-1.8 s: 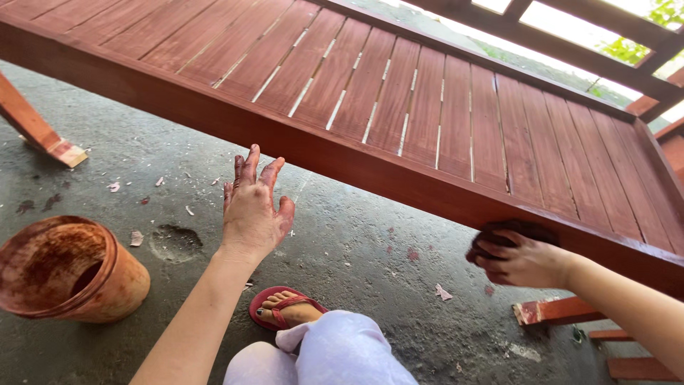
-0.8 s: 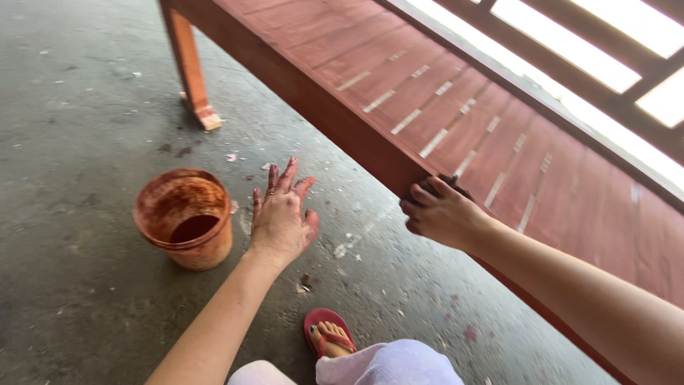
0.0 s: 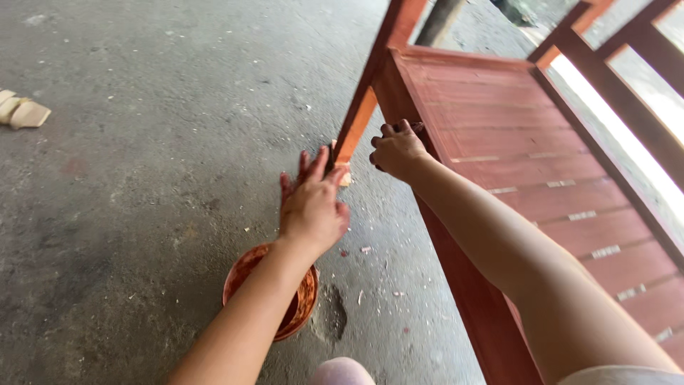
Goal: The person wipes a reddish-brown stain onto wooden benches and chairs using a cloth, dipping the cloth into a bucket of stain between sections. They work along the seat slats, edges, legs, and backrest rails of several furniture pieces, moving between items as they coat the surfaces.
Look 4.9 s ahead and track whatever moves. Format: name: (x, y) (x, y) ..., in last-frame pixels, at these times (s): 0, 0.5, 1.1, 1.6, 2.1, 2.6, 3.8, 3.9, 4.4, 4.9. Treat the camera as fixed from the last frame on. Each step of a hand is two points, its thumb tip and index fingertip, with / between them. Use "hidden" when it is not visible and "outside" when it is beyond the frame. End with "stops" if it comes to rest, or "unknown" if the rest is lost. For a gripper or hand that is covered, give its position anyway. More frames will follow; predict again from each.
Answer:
dark brown stained cloth: (400, 137) (410, 106) outside (533, 278) (436, 102) (399, 105) (449, 123) (456, 145) (427, 164) (449, 165)
orange plastic stain bucket: (271, 291) (271, 291) (271, 291) (271, 291) hidden hidden hidden hidden (326, 314) (316, 284)
left hand: (337, 201)/(340, 166) (324, 176)/(329, 148) (365, 204)/(389, 184) (349, 198)/(372, 180) (307, 164)/(326, 138) (320, 168)/(331, 143) (344, 188)/(352, 168) (348, 215)/(357, 196) (322, 308)/(334, 300) (315, 248)/(323, 248)
right hand: (381, 165)/(381, 166) (394, 139)/(393, 136) outside (512, 317)/(482, 290) (414, 133)/(407, 128) (382, 130)/(386, 128) (430, 127)/(419, 112) (436, 149)/(428, 129) (416, 198)/(409, 160) (448, 169)/(437, 141)

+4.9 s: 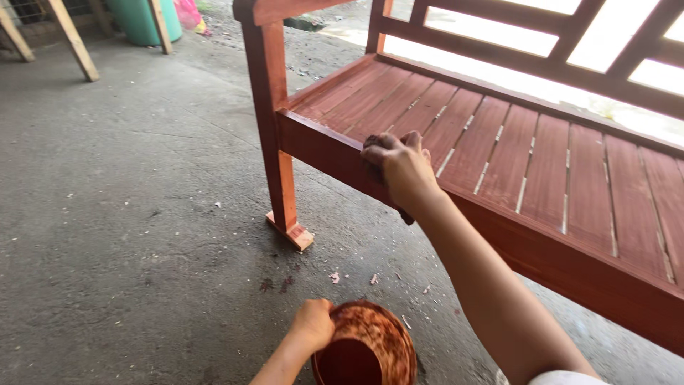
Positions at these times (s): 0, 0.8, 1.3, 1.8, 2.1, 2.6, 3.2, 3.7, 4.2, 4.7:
dark brown stained cloth: (385, 163) (339, 220) (276, 253) (286, 198) (317, 209) (322, 202) (305, 217) (300, 246) (319, 256) (270, 161)
orange plastic stain bucket: (363, 348) (327, 291) (212, 293) (237, 267) (249, 257) (258, 252) (231, 254) (222, 260) (234, 252) (243, 263)
left hand: (329, 317)/(334, 310) (283, 284)/(281, 279) (164, 276)/(149, 280) (193, 270)/(192, 274) (220, 250)/(216, 254) (233, 240)/(226, 250) (192, 244)/(191, 248) (173, 251)/(172, 248) (195, 249)/(196, 248) (213, 248)/(213, 255)
right hand: (386, 166)/(361, 152) (345, 243)/(325, 218) (296, 232)/(282, 216) (303, 187)/(315, 179) (323, 197)/(339, 187) (328, 190)/(336, 183) (301, 217)/(322, 203) (303, 231)/(313, 226) (314, 250)/(330, 246) (277, 188)/(256, 158)

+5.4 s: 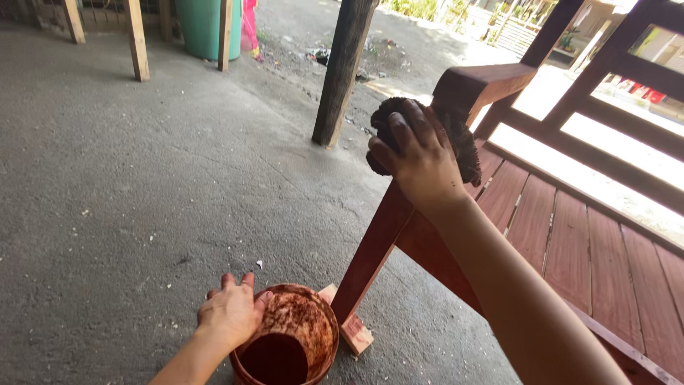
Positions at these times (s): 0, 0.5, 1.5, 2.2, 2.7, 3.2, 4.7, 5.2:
dark brown stained cloth: (421, 139) (370, 241) (324, 328) (351, 287) (323, 289) (321, 297) (374, 294) (380, 300)
orange plastic stain bucket: (284, 338) (260, 353) stops
left hand: (265, 297)/(247, 276) (221, 306)/(227, 298) (203, 310)/(196, 287) (310, 295)/(315, 309) (293, 269)/(275, 272) (289, 277)/(289, 270) (369, 327)/(368, 316) (373, 331)/(373, 325)
right hand: (384, 153)/(373, 142) (344, 250)/(331, 237) (300, 351)/(299, 327) (350, 288)/(371, 253) (345, 309)/(358, 283) (401, 291)/(369, 275) (360, 297)/(390, 280) (363, 302)/(393, 286)

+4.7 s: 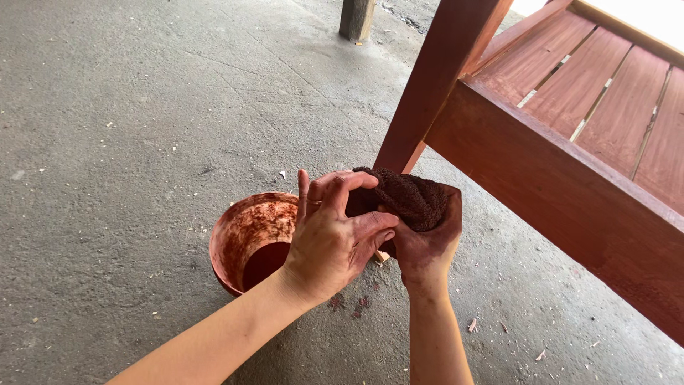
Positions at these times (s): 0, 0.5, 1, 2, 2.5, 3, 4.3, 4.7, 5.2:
dark brown stained cloth: (400, 203) (407, 210) (426, 214) (364, 247) (373, 181) outside (397, 253) (423, 187) (399, 223)
left hand: (392, 236)/(391, 225) (397, 240)/(398, 234) (349, 289)/(362, 264) (337, 207)/(361, 222) (335, 193)/(322, 162) (339, 152)/(325, 107) (311, 207)/(302, 176) (327, 218)/(321, 186) (320, 226)/(320, 192)
right hand: (384, 206)/(419, 188) (388, 212)/(423, 196) (413, 210)/(451, 197) (408, 232)/(370, 202) (372, 168)/(382, 153) (420, 11)/outside (401, 239)/(411, 242) (448, 177)/(445, 171) (408, 213)/(405, 209)

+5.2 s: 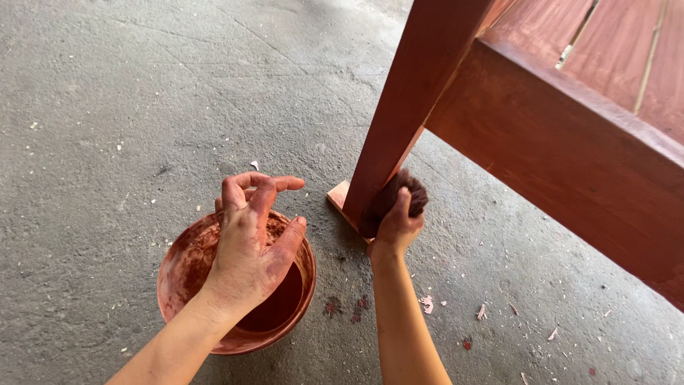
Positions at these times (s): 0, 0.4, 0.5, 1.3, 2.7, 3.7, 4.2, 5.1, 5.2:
dark brown stained cloth: (393, 202) (380, 214) (379, 213) outside (491, 64) (439, 102) (433, 246) outside outside
orange plastic stain bucket: (237, 281) (237, 281) (237, 281) (237, 281) (237, 281) (348, 298) outside hidden hidden
left hand: (304, 226)/(300, 187) (305, 228)/(306, 189) (304, 227)/(304, 188) (356, 92)/(342, 18) (324, 140)/(319, 109) (298, 260)/(294, 250) (316, 360)/(294, 337) outside outside
right hand: (403, 191)/(399, 186) (374, 212)/(386, 210) (374, 213)/(383, 209) outside (497, 2)/(502, 30) (432, 134)/(456, 86) (423, 269)/(432, 236) outside outside

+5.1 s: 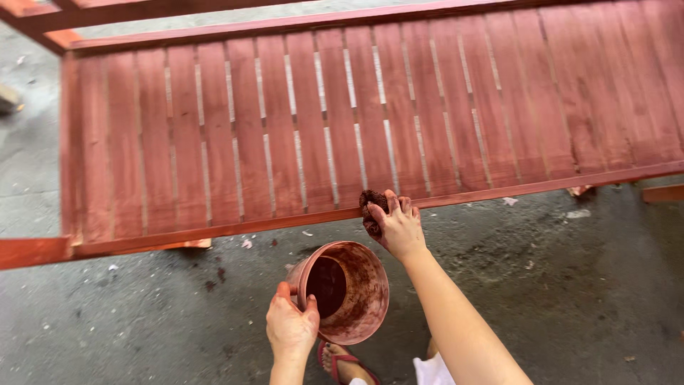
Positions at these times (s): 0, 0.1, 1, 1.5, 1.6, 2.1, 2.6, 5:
dark brown stained cloth: (374, 212) (392, 211) (569, 191) (606, 188) (609, 190) outside outside (650, 10)
orange plastic stain bucket: (340, 292) (375, 283) (617, 247) outside outside (643, 246) (644, 240) hidden
left hand: (310, 296)/(295, 292) (333, 295)/(318, 290) (484, 271)/(468, 262) (546, 254)/(528, 242) (545, 254)/(529, 241) (518, 278)/(505, 251) (516, 275)/(500, 254) unknown
right hand: (372, 228)/(370, 206) (392, 229)/(389, 206) (555, 210)/(570, 184) (586, 199)/(608, 181) (594, 196)/(616, 179) outside outside outside

